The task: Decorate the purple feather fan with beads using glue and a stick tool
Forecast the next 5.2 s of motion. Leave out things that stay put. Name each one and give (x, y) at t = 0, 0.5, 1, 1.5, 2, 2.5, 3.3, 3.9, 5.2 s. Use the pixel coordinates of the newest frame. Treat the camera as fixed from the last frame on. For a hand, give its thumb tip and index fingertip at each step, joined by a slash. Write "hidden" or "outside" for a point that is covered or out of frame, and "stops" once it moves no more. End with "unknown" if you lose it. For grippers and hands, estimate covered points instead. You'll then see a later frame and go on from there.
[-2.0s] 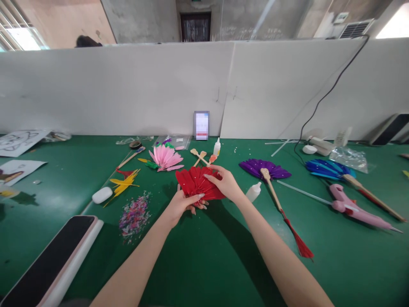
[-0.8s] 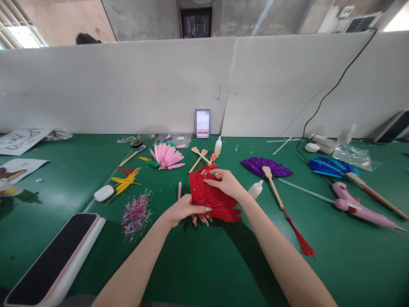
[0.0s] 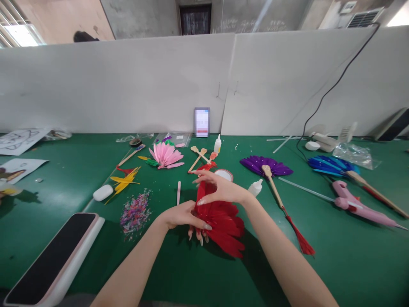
red feather fan: (219, 220) (221, 227) (221, 228) (221, 227) (211, 209) (160, 165) stops
wooden fan handle with red tassel: (198, 159) (198, 159) (198, 159) (198, 159) (198, 159) (198, 159) (186, 171) (175, 166) (194, 173)
wooden fan handle with red tassel: (202, 155) (202, 155) (202, 155) (202, 155) (202, 155) (200, 155) (185, 165) (199, 155) hidden
left hand: (211, 229)/(211, 230) (210, 235)/(210, 237) (210, 234)/(211, 235) (209, 232)/(209, 233) (202, 218)/(202, 219) (162, 173)/(147, 168) (188, 178)/(192, 177) (175, 173)/(181, 172) (189, 183)/(197, 183)
right hand: (201, 203)/(194, 174) (198, 207)/(201, 205) (197, 202)/(201, 205) (198, 194)/(205, 202) (224, 170)/(223, 173) (205, 161)/(207, 158) (200, 175)/(199, 177) (200, 157)/(198, 167) (196, 152)/(192, 152)

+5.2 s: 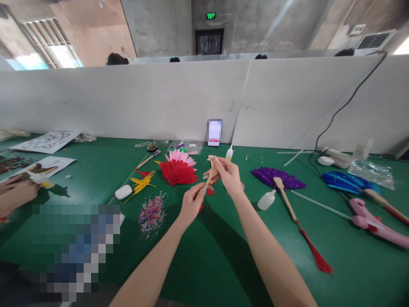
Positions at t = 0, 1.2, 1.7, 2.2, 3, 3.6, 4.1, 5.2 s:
right hand: (214, 159)/(209, 159) (220, 163)/(219, 163) (222, 159)/(219, 164) (218, 168)/(222, 165) (227, 155)/(220, 164) (222, 159)/(222, 165) (216, 166)/(220, 165) (219, 164)/(218, 166)

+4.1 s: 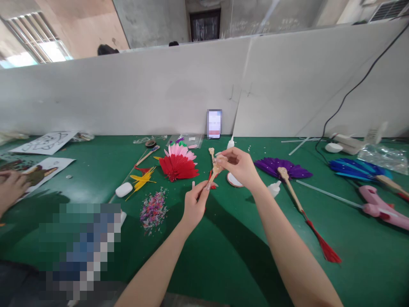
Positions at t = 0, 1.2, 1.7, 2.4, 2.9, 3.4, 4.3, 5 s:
right hand: (216, 160)/(220, 158) (219, 157)/(219, 160) (218, 158)/(219, 164) (220, 168)/(222, 173) (217, 170)/(223, 176) (217, 169)/(221, 172) (220, 158)/(222, 160) (160, 193)/(162, 194)

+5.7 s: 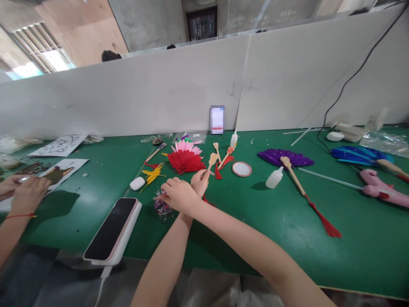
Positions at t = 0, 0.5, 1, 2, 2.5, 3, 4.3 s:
wooden fan handle with red tassel: hidden (211, 164) (213, 165) (194, 160) (206, 161) (206, 162) (220, 187)
right hand: (159, 196)/(164, 194) (219, 148)/(224, 164) (215, 154)/(219, 166) (205, 165)/(205, 171) (170, 188)/(171, 195) (202, 173)/(203, 177) (214, 193)/(213, 199)

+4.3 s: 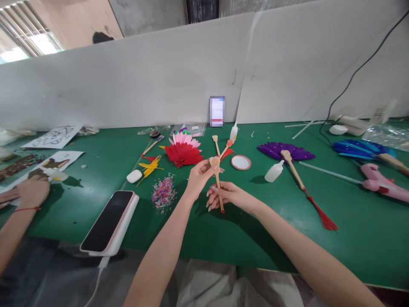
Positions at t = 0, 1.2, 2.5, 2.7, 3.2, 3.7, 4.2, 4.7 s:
left hand: (219, 169)/(218, 161) (210, 162)/(210, 160) (215, 164)/(217, 162) (221, 170)/(218, 163) (211, 164)/(216, 163) stops
right hand: (211, 186)/(211, 193) (206, 191)/(207, 200) stops

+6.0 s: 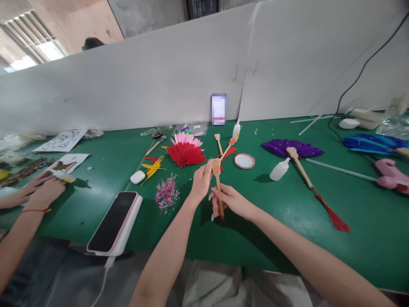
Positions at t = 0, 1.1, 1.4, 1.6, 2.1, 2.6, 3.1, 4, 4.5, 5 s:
left hand: (211, 163)/(212, 176) (213, 168)/(213, 177) (215, 169)/(214, 177) (213, 169)/(212, 179) (211, 163)/(211, 175) (213, 167)/(215, 174) (216, 168)/(219, 170) (215, 170)/(216, 173) (213, 166)/(216, 173) (212, 164)/(214, 174)

